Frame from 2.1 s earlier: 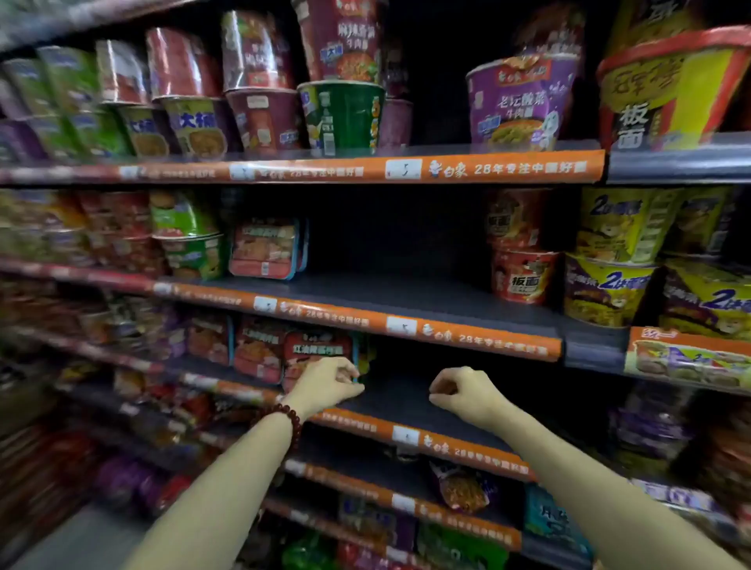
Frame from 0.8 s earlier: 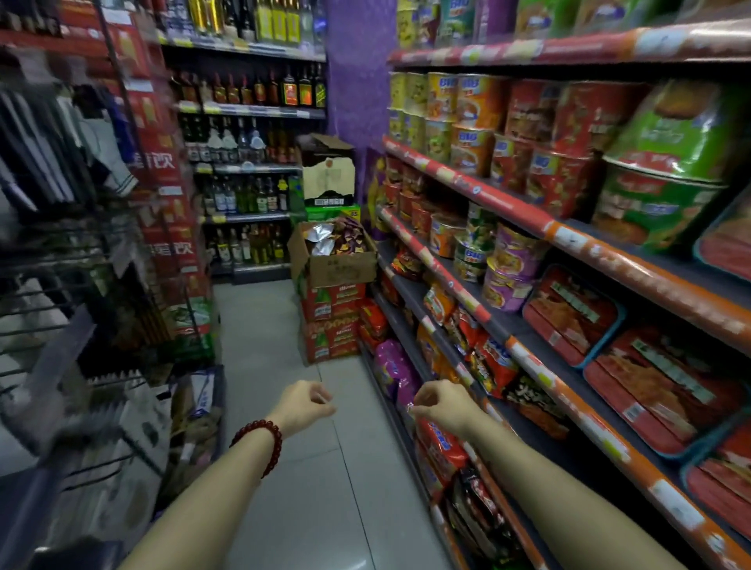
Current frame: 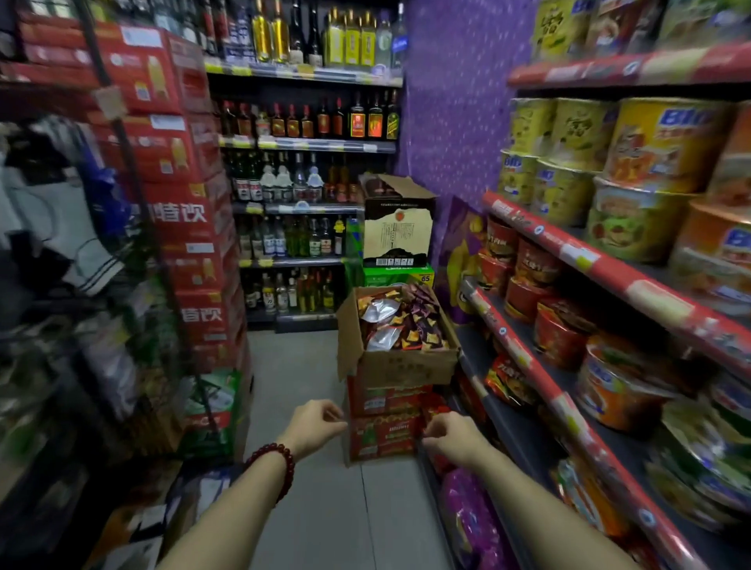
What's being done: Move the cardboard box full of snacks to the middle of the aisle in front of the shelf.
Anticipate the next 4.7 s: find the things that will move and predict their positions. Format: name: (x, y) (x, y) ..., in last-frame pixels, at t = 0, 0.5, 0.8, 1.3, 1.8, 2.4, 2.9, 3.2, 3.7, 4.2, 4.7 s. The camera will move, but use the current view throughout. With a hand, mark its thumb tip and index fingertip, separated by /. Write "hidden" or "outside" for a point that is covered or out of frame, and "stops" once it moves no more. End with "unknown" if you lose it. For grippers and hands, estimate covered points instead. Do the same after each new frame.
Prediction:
open cardboard snack box: (399, 334) (399, 334) (399, 334) (403, 333) (402, 341) (406, 341) (400, 347) (397, 338) (394, 310) (391, 328) (405, 378)
left hand: (349, 422)/(343, 419) (362, 327)/(360, 327) (368, 298)/(365, 299) (369, 307)/(358, 306) (371, 318)/(351, 313) (371, 319)/(363, 312) (355, 321)/(354, 315) (351, 312)/(347, 308) (348, 280)/(349, 278) (346, 278)/(351, 277) (357, 324)/(367, 316)
right hand: (422, 441)/(424, 440) (434, 344)/(435, 345) (431, 307)/(434, 310) (440, 300)/(447, 301) (436, 320)/(444, 316) (437, 320)/(441, 320) (433, 320)/(434, 320) (431, 309)/(432, 309) (437, 283)/(441, 282) (429, 312)/(435, 310) (445, 370)/(457, 367)

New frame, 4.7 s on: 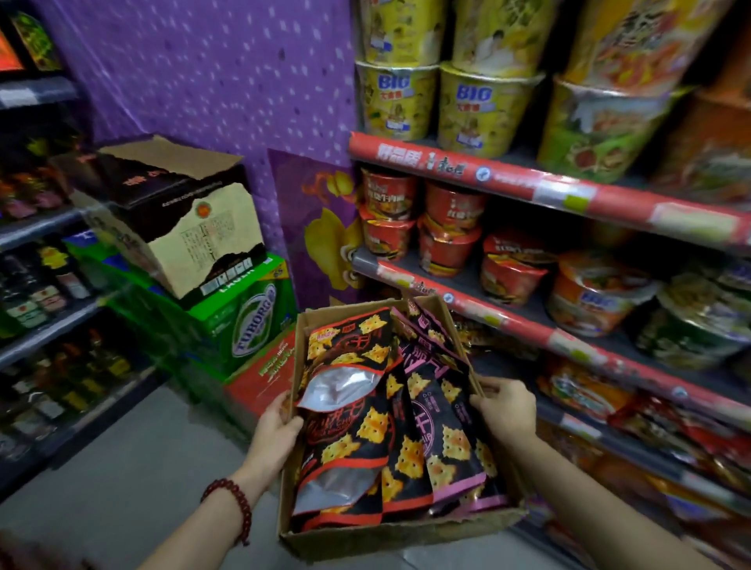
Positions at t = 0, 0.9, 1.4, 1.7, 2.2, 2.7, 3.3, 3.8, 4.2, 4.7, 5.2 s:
open cardboard snack box: (393, 423) (489, 477) (593, 545) outside outside outside hidden hidden hidden hidden outside
left hand: (299, 420)/(298, 394) (401, 414)/(415, 397) (501, 433)/(516, 423) (612, 493)/(630, 487) outside outside outside unknown
right hand: (473, 398)/(473, 381) (602, 520)/(613, 505) outside outside outside unknown

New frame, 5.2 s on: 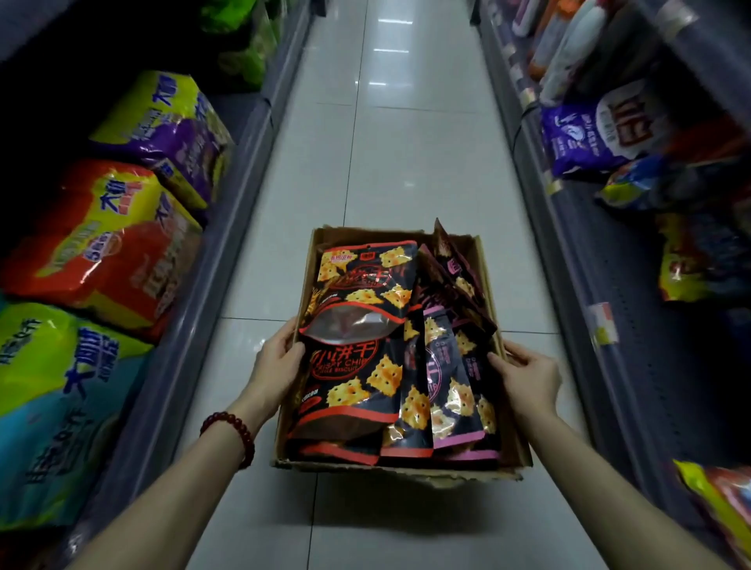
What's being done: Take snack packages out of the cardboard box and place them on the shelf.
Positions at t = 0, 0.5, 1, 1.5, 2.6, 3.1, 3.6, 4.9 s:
open cardboard snack box: (399, 353) (392, 363) (391, 372) stops
black and red biscuit pouch: (361, 289) (361, 289) (361, 289) (360, 300) (371, 310) (374, 304) (358, 288) hidden
left hand: (305, 337)/(320, 318) (305, 350)/(315, 328) (289, 313)/(297, 299) (325, 284)/(325, 274) (362, 319)/(319, 279) (368, 318)/(338, 267) (350, 293)/(313, 234) unknown
right hand: (488, 357)/(498, 344) (477, 362)/(485, 348) (473, 338)/(494, 311) (460, 335)/(477, 314) (467, 318)/(467, 310) (456, 320)/(463, 304) (486, 285)/(487, 275) unknown

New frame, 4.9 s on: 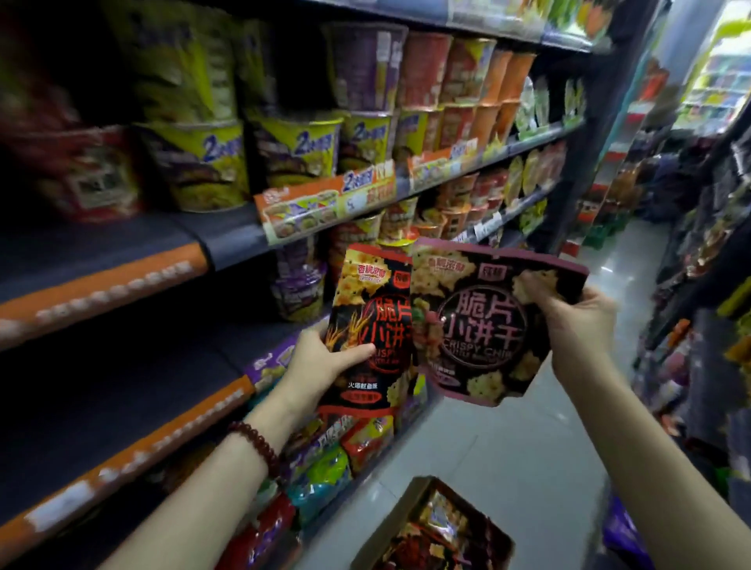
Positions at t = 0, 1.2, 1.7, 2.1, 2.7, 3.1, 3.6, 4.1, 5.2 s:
black and red biscuit pouch: (370, 331) outside outside outside outside outside outside outside hidden
black and pink biscuit pouch: (489, 323) outside outside outside outside outside outside outside hidden
left hand: (375, 351)/(365, 330) outside outside unknown
right hand: (521, 273)/(527, 276) outside unknown

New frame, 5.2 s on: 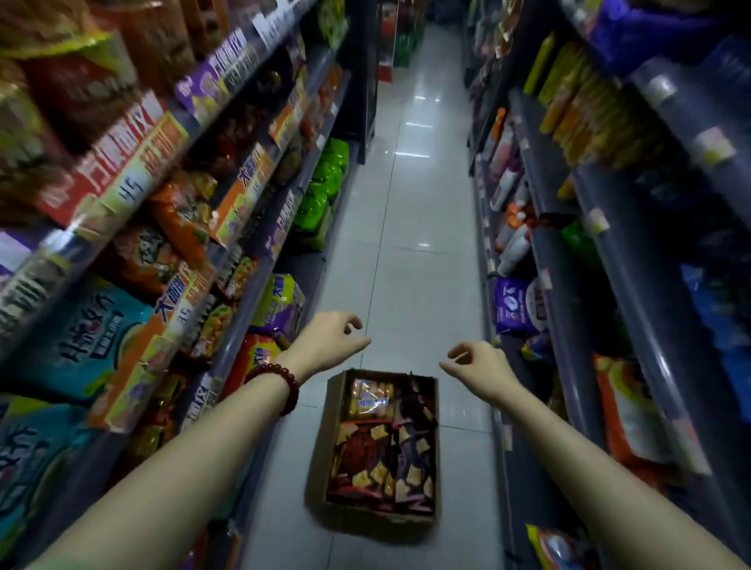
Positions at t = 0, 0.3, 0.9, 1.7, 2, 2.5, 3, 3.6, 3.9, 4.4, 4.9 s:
black and red biscuit pouch: (359, 462) (359, 462) (359, 462) (359, 462) (361, 462) (357, 469) (361, 468) (364, 475) (367, 474) (363, 439) (293, 343)
black and pink biscuit pouch: (417, 400) (417, 400) (408, 406) (414, 408) (413, 408) (413, 409) (414, 412) (409, 430) (413, 428) (422, 404) (409, 310)
left hand: (371, 337)/(360, 328) (362, 377)/(355, 367) (371, 404)/(369, 394) (366, 416)/(364, 411) (367, 419)/(366, 415) (368, 426)/(371, 423) (370, 424)/(364, 417) (357, 435)/(359, 422) (364, 452)/(365, 428) (355, 426)/(357, 417) (287, 327)/(285, 319)
right hand: (439, 361)/(446, 359) (415, 391)/(421, 392) (410, 399)/(414, 395) (418, 415)/(427, 403) (418, 416)/(425, 406) (424, 413)/(426, 407) (427, 406)/(426, 406) (421, 417)/(420, 418) (413, 435)/(418, 428) (419, 410)/(427, 406) (412, 317)/(418, 306)

